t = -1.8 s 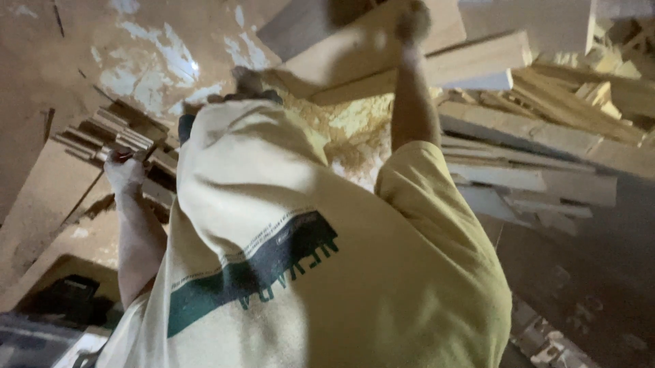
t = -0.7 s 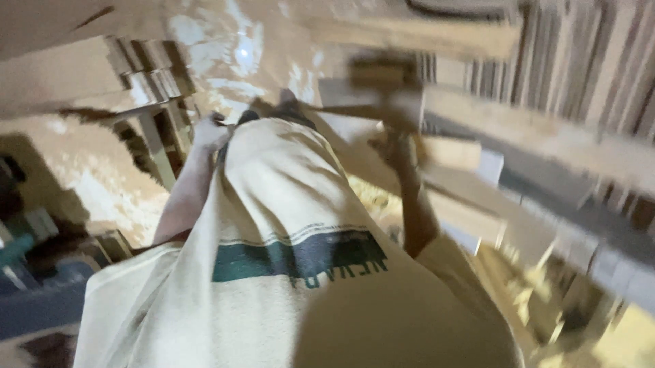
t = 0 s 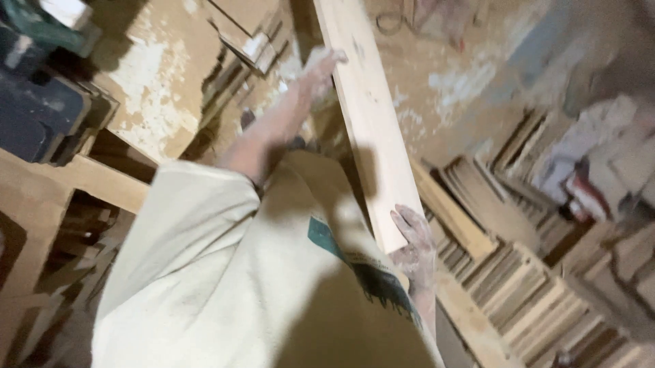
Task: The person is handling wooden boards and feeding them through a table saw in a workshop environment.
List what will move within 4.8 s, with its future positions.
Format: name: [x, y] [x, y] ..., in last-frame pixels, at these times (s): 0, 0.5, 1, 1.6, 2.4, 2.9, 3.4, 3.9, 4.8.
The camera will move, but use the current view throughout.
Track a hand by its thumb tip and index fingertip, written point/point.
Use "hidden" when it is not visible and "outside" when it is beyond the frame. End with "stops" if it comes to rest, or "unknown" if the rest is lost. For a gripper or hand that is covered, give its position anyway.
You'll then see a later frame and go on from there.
wide pine board with dark knots: [370, 123] [362, 87] [331, 82] [310, 95] [274, 94] [261, 89] [256, 83] [256, 77] [237, 59]
left hand: [346, 59]/[347, 54] [322, 81]/[323, 68] [277, 60]/[282, 43] [268, 82]/[256, 100] [227, 84]/[237, 90] [207, 78]/[220, 79] [204, 73]/[209, 93] [203, 64]/[215, 71] [182, 43]/[193, 54]
right hand: [389, 250]/[394, 212] [419, 196]/[430, 178] [424, 205]/[447, 183] [412, 170]/[415, 169] [389, 159]/[410, 145] [376, 154]/[399, 142] [373, 151]/[381, 150] [371, 145]/[390, 137] [344, 126]/[364, 134]

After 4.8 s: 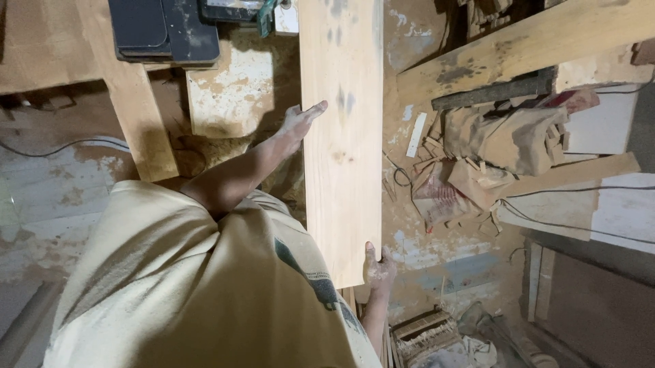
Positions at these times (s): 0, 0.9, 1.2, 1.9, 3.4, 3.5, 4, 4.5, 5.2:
wide pine board with dark knots: [343, 141] [342, 130] [342, 137] [369, 155] [396, 16] [400, 18] [395, 32] [388, 70] [347, 174]
left hand: [324, 104]/[317, 110] [317, 89]/[309, 97] [316, 103]/[309, 110] [355, 139]/[331, 132] [385, 40]/[379, 31] [391, 45]/[385, 36] [383, 61]/[377, 51] [371, 102]/[368, 95] [334, 134]/[325, 138]
right hand: [367, 241]/[371, 255] [367, 228]/[371, 243] [364, 238]/[369, 251] [389, 266]/[390, 260] [438, 78]/[440, 93] [438, 87]/[440, 101] [436, 99]/[436, 111] [422, 147]/[423, 158] [372, 280]/[374, 284]

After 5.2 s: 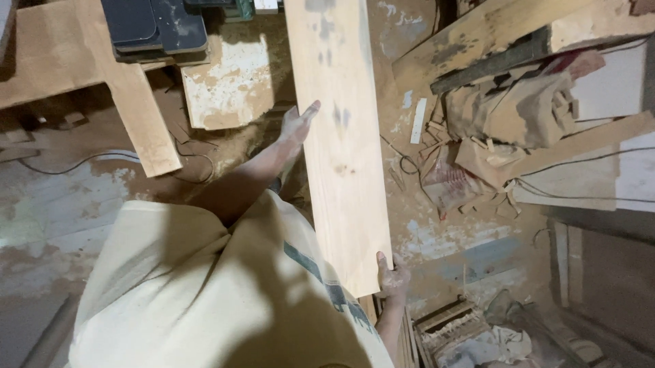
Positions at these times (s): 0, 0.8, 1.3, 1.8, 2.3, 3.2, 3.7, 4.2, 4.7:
wide pine board with dark knots: [341, 145] [333, 133] [330, 111] [327, 100] [326, 90] [321, 74] [320, 61] [312, 47] [308, 38]
left hand: [322, 102]/[314, 111] [308, 77]/[305, 86] [297, 47]/[294, 58] [296, 27]/[277, 42] [292, 21]/[277, 38] [293, 61]/[281, 78] [302, 93]/[299, 106] [291, 63]/[286, 85] [288, 48]/[285, 71]
right hand: [378, 254]/[382, 259] [371, 232]/[375, 244] [367, 207]/[374, 222] [366, 190]/[374, 209] [363, 175]/[370, 189] [356, 139]/[362, 151] [350, 125]/[357, 136] [347, 109]/[356, 121] [344, 91]/[352, 100]

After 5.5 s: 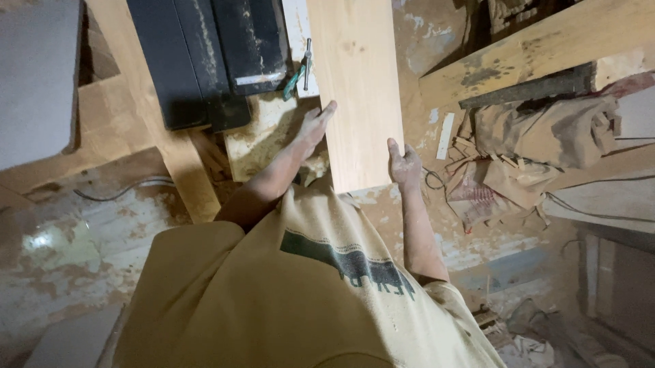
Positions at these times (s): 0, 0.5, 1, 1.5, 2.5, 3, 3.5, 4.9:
wide pine board with dark knots: [358, 92] [358, 86] [356, 74] [358, 73] [360, 68] [361, 42] [362, 30] outside
left hand: [334, 103]/[316, 113] [337, 108]/[318, 117] [343, 122]/[342, 130] [333, 108]/[331, 119] [242, 92]/[245, 97] [253, 38]/[232, 30] [256, 35]/[236, 24] [253, 39]/[231, 28]
right hand: [391, 141]/[396, 155] [391, 126]/[395, 141] [388, 108]/[393, 126] [388, 92]/[393, 111] [388, 61]/[398, 85] [390, 45]/[402, 71] [390, 19]/[396, 45] outside

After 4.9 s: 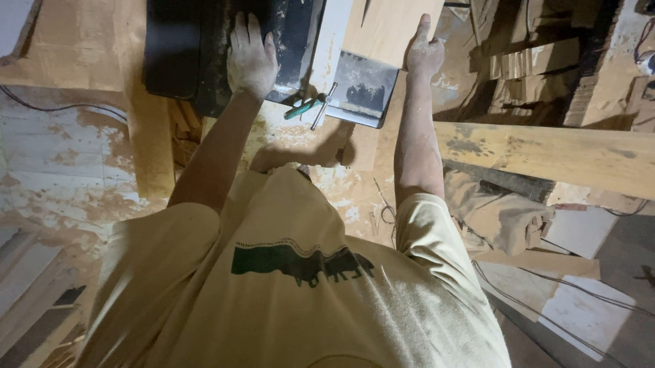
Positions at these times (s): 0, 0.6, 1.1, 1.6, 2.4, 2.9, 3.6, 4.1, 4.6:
wide pine board with dark knots: [391, 29] [392, 18] [392, 4] [411, 5] [400, 107] [403, 106] [409, 95] [397, 113] [371, 190]
narrow wooden strip: hidden hidden [346, 0] hidden hidden hidden outside outside [197, 76]
left hand: [270, 35]/[250, 13] [267, 34]/[250, 12] [259, 35]/[242, 14] [255, 30]/[238, 10] outside unknown
right hand: [428, 18]/[424, 42] [433, 1]/[425, 27] outside/[423, 14] [428, 29]/[422, 54] [384, 211]/[383, 217] [376, 222]/[374, 226] [382, 214]/[377, 221] [375, 219]/[371, 223] [350, 271]/[349, 277]

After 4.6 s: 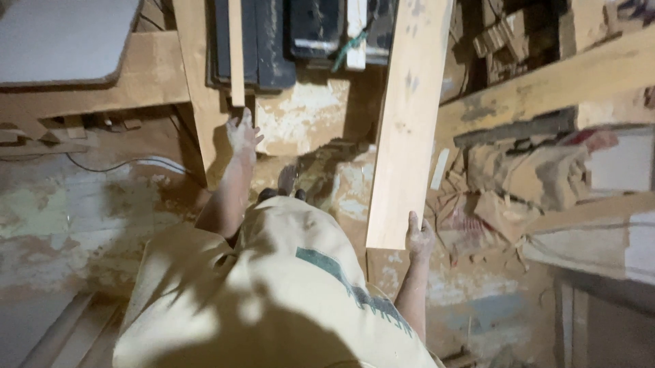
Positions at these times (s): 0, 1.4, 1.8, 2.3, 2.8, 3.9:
wide pine board with dark knots: [407, 123] [386, 178] [391, 166] [391, 152] [390, 139] [391, 119]
left hand: [248, 104]/[236, 115] [387, 113]/[373, 117] [387, 100]/[375, 106] [383, 81]/[371, 97] [378, 82]/[361, 96] [376, 89]/[363, 106]
right hand: [410, 207]/[410, 221] [410, 275]/[413, 272] [410, 261]/[410, 260] [409, 243]/[406, 251] [408, 227]/[407, 241] [408, 190]/[408, 203]

